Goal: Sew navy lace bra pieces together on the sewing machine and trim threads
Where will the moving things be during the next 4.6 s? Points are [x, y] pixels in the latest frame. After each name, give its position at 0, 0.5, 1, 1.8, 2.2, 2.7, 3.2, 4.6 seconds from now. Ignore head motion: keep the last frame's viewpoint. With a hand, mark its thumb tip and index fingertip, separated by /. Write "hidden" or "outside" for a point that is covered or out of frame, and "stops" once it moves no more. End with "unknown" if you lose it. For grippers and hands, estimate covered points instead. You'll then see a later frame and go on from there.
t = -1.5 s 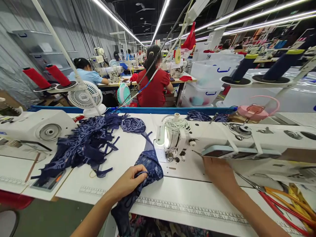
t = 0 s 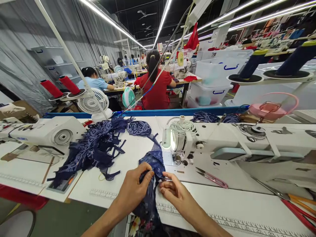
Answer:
navy lace bra: [154, 178] [153, 175] [153, 174] [161, 186] [162, 188] [161, 188] [163, 191] [150, 183]
left hand: [152, 171]/[151, 176] [150, 179]/[147, 178] [158, 193]/[161, 181] [160, 172]/[163, 174] [162, 173]/[161, 175] [161, 175]/[161, 175] [163, 177]/[166, 178] [144, 178]/[144, 182]
right hand: [160, 188]/[161, 175] [164, 181]/[162, 178] [162, 175]/[170, 189] [168, 176]/[165, 178] [168, 176]/[164, 176] [169, 179]/[163, 179] [170, 179]/[168, 181] [156, 179]/[155, 185]

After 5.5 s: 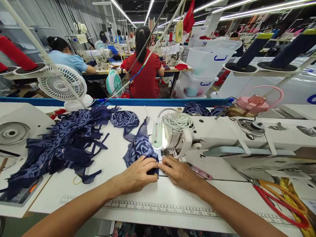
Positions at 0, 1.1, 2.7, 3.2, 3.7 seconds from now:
navy lace bra: [142, 151] [142, 141] stops
left hand: [150, 175]/[154, 180] [156, 161]/[161, 163] [150, 164]/[161, 162] stops
right hand: [167, 166]/[157, 164] [179, 161]/[176, 166] unknown

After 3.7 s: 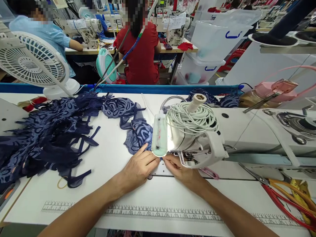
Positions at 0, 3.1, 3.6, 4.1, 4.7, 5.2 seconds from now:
navy lace bra: [140, 138] [138, 137] [138, 137] [137, 137] [135, 135] [134, 133]
left hand: [148, 163]/[161, 161] [155, 162]/[162, 161] [156, 160]/[163, 160] [154, 158]/[162, 160] [151, 156]/[160, 157] [151, 156]/[160, 156]

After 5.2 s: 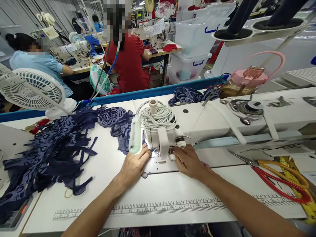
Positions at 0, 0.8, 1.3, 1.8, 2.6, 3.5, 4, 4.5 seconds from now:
navy lace bra: [125, 138] [122, 167] [137, 216] [147, 215] [145, 215] [139, 220] [124, 210] [126, 207]
left hand: [143, 157]/[151, 155] [130, 184]/[139, 186] [143, 183]/[145, 190] [151, 199]/[145, 187] [149, 203]/[150, 194] [137, 182]/[141, 182] [113, 198]/[118, 196] [117, 198]/[125, 201]
right hand: [176, 152]/[169, 154] [140, 181]/[142, 183] [140, 220]/[140, 197] [163, 194]/[154, 198] [156, 202]/[155, 197] [154, 211]/[152, 204] [136, 195]/[128, 192] [140, 202]/[134, 201]

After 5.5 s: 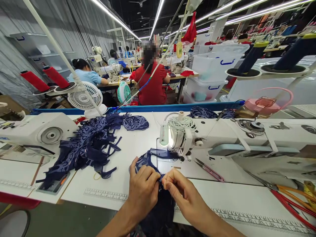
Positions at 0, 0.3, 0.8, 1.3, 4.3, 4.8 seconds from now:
navy lace bra: [160, 188] [161, 191] [159, 189] [158, 187] [156, 176] [158, 175]
left hand: [155, 176]/[160, 181] [161, 179]/[162, 179] [157, 172]/[158, 176] [155, 172]/[159, 176] [166, 176]/[170, 171] [167, 171]/[171, 168]
right hand: [168, 179]/[169, 188] [172, 167]/[174, 175] [171, 183]/[173, 182] [172, 176]/[172, 182] unknown

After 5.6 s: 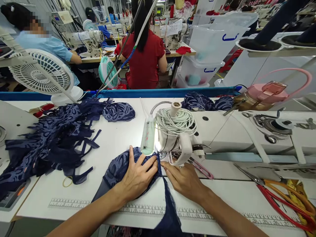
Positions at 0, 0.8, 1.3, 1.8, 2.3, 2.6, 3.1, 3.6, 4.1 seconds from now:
navy lace bra: [141, 174] [142, 172] [140, 170] [136, 157] stops
left hand: [153, 168]/[158, 163] [153, 165]/[156, 163] [151, 176]/[154, 163] [144, 163]/[151, 166] [148, 160]/[155, 161] [149, 162]/[158, 163] [152, 160]/[159, 159] [151, 162]/[161, 161] [154, 163]/[160, 159]
right hand: [169, 167]/[163, 162] [176, 169]/[160, 158] [174, 191]/[167, 172] [181, 207]/[171, 205] [175, 170]/[161, 172] [178, 173]/[162, 172] [178, 172]/[159, 165] [176, 175]/[161, 171] [176, 173]/[160, 165]

